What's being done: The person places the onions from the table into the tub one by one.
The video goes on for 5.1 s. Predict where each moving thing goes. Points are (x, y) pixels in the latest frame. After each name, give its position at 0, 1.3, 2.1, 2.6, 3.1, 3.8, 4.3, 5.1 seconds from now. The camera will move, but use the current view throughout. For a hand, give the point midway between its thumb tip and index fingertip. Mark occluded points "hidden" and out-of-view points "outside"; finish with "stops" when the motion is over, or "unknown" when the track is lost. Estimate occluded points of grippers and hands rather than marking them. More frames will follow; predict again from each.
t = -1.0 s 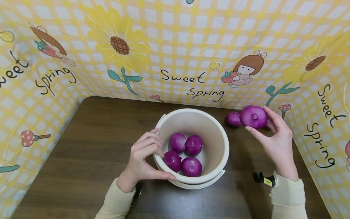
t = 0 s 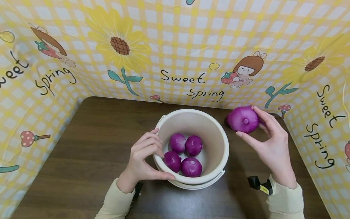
purple onion: (243, 120) (218, 128) (202, 137) (202, 153) stops
right hand: (239, 121) (213, 130) (199, 138) (197, 136) (204, 133) (210, 129) (215, 126) (224, 123)

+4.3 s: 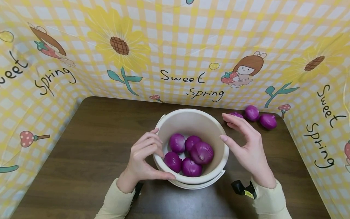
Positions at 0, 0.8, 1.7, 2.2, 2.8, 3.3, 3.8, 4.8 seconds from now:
right hand: (215, 126) (224, 123) (237, 117) (245, 113) (246, 109) (242, 107) (235, 112) (231, 117)

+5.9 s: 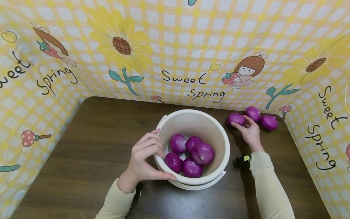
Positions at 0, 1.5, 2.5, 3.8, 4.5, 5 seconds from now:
purple onion: (236, 120) (238, 112) (235, 109) (233, 110) (230, 112) (228, 115)
right hand: (232, 118) (234, 111) (232, 108) (230, 110) (228, 113) (226, 116)

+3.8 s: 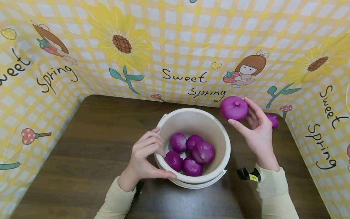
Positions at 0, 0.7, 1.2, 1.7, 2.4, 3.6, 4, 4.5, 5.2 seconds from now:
purple onion: (234, 109) (232, 111) (229, 113) (225, 118) (213, 126) (202, 136) (200, 140) (185, 160) (185, 160)
right hand: (231, 109) (229, 113) (227, 116) (221, 120) (211, 128) (199, 137) (196, 140) (197, 141) (203, 135)

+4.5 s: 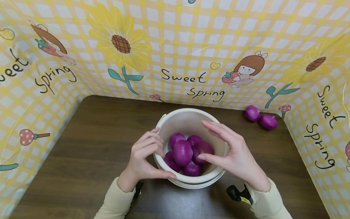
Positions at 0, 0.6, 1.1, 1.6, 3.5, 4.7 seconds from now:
right hand: (196, 141) (202, 135) (211, 128) (222, 121) (261, 107) (263, 104)

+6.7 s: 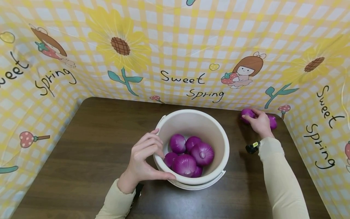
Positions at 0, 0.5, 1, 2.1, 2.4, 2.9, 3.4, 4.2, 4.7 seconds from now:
purple onion: (248, 116) (247, 116) (247, 116) (247, 114) (245, 112) (242, 112) (238, 112) (235, 110) (233, 110)
right hand: (241, 111) (240, 111) (241, 111) (242, 109) (240, 108) (236, 109) (232, 108) (231, 108) (228, 110)

